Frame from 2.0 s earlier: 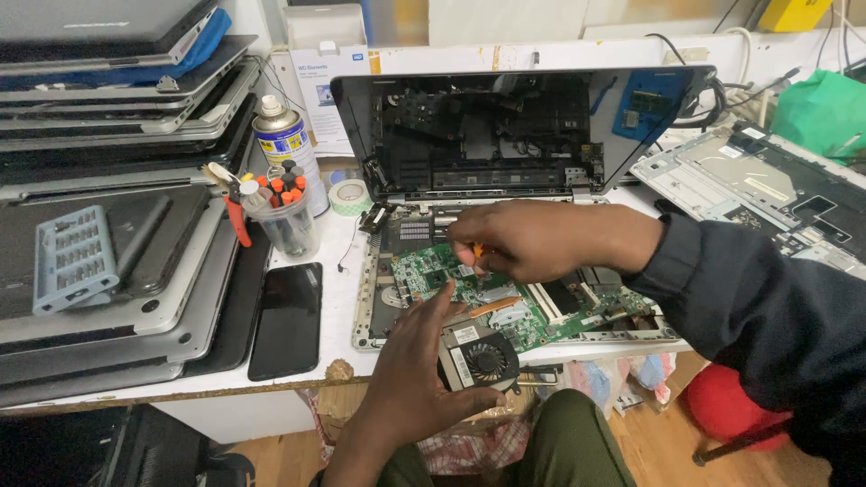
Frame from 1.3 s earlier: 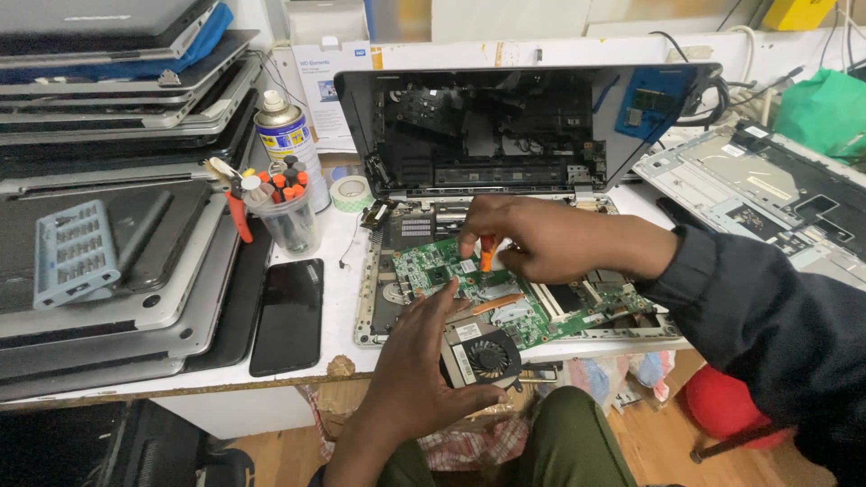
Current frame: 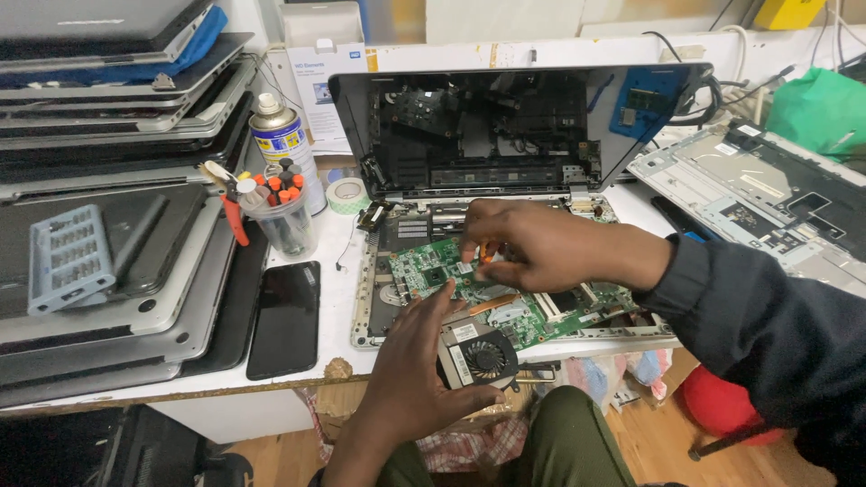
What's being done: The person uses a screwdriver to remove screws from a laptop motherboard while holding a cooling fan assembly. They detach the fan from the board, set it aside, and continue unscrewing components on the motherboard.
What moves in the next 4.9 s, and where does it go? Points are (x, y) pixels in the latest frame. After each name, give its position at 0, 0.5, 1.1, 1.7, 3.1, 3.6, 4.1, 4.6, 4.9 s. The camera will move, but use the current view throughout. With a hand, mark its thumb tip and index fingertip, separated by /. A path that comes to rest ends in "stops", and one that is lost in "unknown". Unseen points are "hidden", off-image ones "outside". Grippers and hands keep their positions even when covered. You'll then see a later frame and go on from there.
orange-handled screwdriver: (486, 253) (487, 262) (491, 253) (490, 260) (493, 263) (492, 267) (558, 264) (560, 268) (554, 275)
right hand: (478, 278)/(466, 265) (490, 251)/(467, 262) (474, 266)/(474, 258) (522, 259)/(483, 273) (489, 275)/(483, 274) (496, 261)/(480, 270) (553, 270)/(546, 274) (558, 270)/(545, 281) (530, 287)/(522, 286)

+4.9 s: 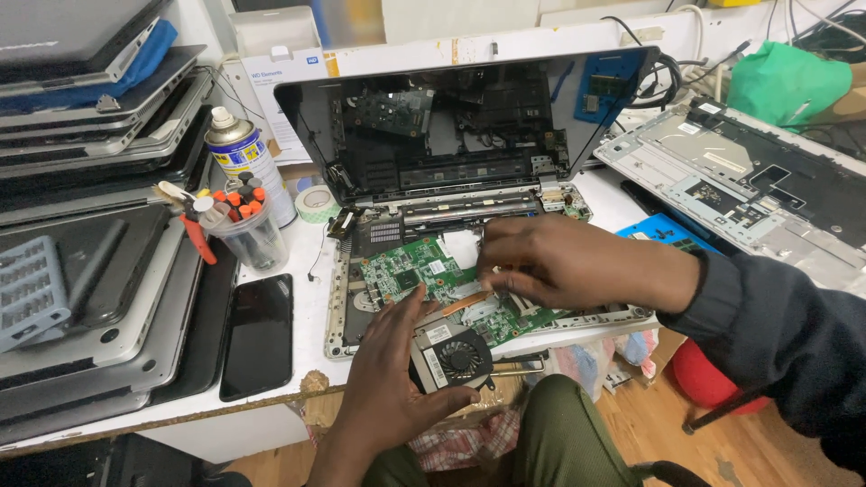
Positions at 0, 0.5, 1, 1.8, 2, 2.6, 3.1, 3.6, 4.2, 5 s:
orange-handled screwdriver: (514, 270) (507, 281) (502, 276) (504, 272) (502, 281) (500, 283) (506, 276) (503, 279) (486, 284) (469, 298)
right hand: (488, 285)/(483, 284) (491, 271)/(502, 265) (508, 278)/(481, 291) (502, 289)/(490, 282) (518, 268)/(493, 300) (495, 280)/(479, 278) (537, 268)/(493, 292) (498, 280)/(495, 274) (468, 295)/(468, 296) (471, 293)/(463, 315)

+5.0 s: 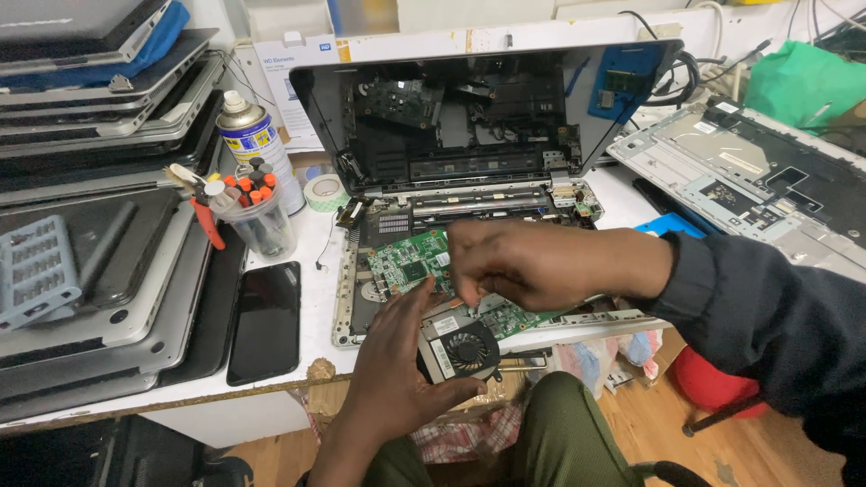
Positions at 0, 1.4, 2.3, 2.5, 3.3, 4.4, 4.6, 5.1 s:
orange-handled screwdriver: (482, 289) (479, 286) (485, 271) (485, 272) (482, 286) (522, 205) (513, 220) (506, 218)
left hand: (483, 381)/(432, 278) (472, 403)/(399, 261) (468, 396)/(409, 265) stops
right hand: (484, 284)/(476, 306) (491, 275)/(471, 298) (480, 282)/(469, 290) (468, 292)/(468, 287) (482, 279)/(470, 294) (515, 215)/(507, 217) (501, 230)/(499, 230) (510, 229)/(490, 228)

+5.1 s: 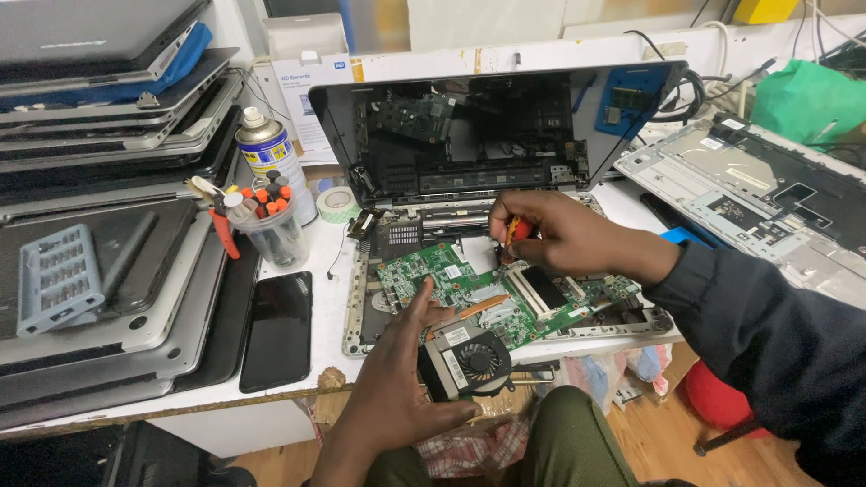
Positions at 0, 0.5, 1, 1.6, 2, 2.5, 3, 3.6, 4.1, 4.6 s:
orange-handled screwdriver: (516, 233) (510, 244) (504, 256) (502, 257) (505, 259) (504, 254) (502, 244) (505, 253) (502, 234) (499, 240)
green laptop motherboard: (502, 295) (502, 296) (502, 295) (503, 294) (504, 295) (505, 295) (503, 295) (504, 291) (497, 281) (483, 279)
left hand: (480, 405)/(427, 280) (476, 409)/(426, 281) (479, 407)/(427, 279) (480, 406)/(427, 279) (480, 408)/(427, 281) (479, 408)/(428, 279) (480, 411)/(428, 282) (470, 408)/(450, 279) (489, 392)/(449, 277) (483, 391)/(440, 280)
right hand: (519, 243)/(500, 242) (486, 244)/(505, 252) (506, 249)/(491, 249) (501, 249)/(492, 247) (494, 249)/(502, 250) (524, 245)/(499, 253) (489, 270)/(482, 243) (545, 245)/(493, 254) (486, 243)/(480, 242) (524, 236)/(488, 246)

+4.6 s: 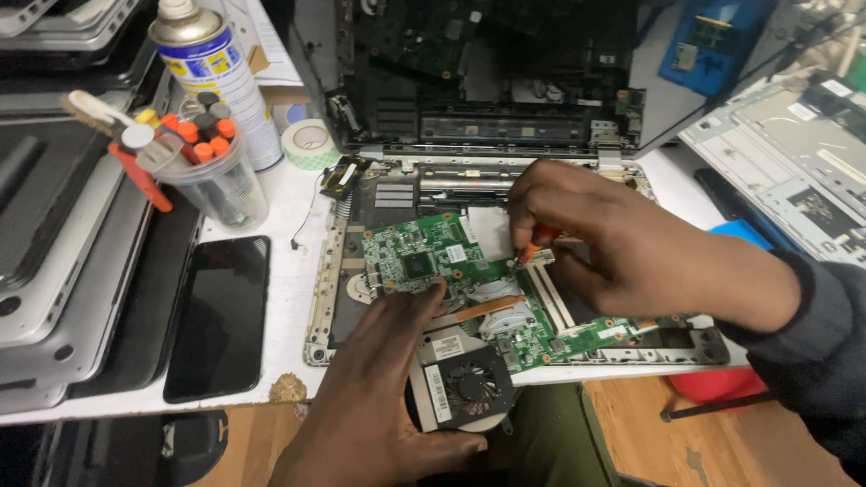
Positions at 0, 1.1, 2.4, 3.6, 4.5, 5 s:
orange-handled screwdriver: (537, 242) (541, 220) (546, 229) (542, 242) (588, 252) (560, 283)
left hand: (487, 443)/(442, 284) (478, 439)/(442, 296) (480, 440)/(445, 297) (481, 437)/(449, 294) (484, 434)/(455, 301) (480, 443)/(445, 295)
right hand: (575, 240)/(521, 252) (510, 241)/(515, 227) (518, 251)/(501, 238) (572, 241)/(526, 253) (542, 293)/(530, 262) (523, 336)/(504, 276)

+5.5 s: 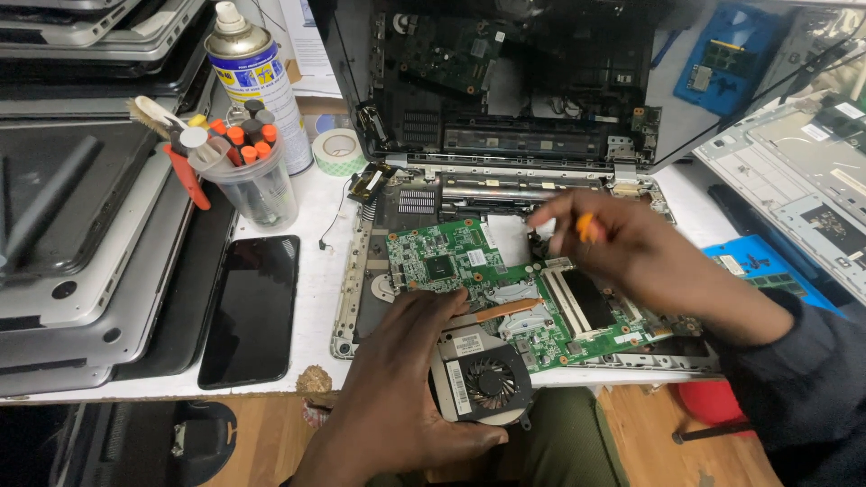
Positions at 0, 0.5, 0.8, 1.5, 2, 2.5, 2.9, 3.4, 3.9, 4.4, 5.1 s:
orange-handled screwdriver: (589, 230) (499, 266) (495, 265) (486, 279) (487, 279) (542, 235) (563, 281) stops
left hand: (502, 433)/(464, 290) (499, 436)/(464, 294) (499, 438)/(462, 294) (497, 436)/(463, 298) (497, 439)/(464, 294) (497, 438)/(461, 294) (497, 436)/(462, 293) (496, 433)/(462, 292) (498, 438)/(461, 286) (497, 436)/(459, 283) (471, 463)/(458, 286)
right hand: (559, 244)/(529, 232) (498, 230)/(487, 239) (493, 230)/(482, 235) (488, 267)/(462, 273) (482, 272)/(464, 271) (523, 240)/(504, 212) (540, 350)/(504, 277) (545, 336)/(515, 285) (541, 335)/(514, 289) stops

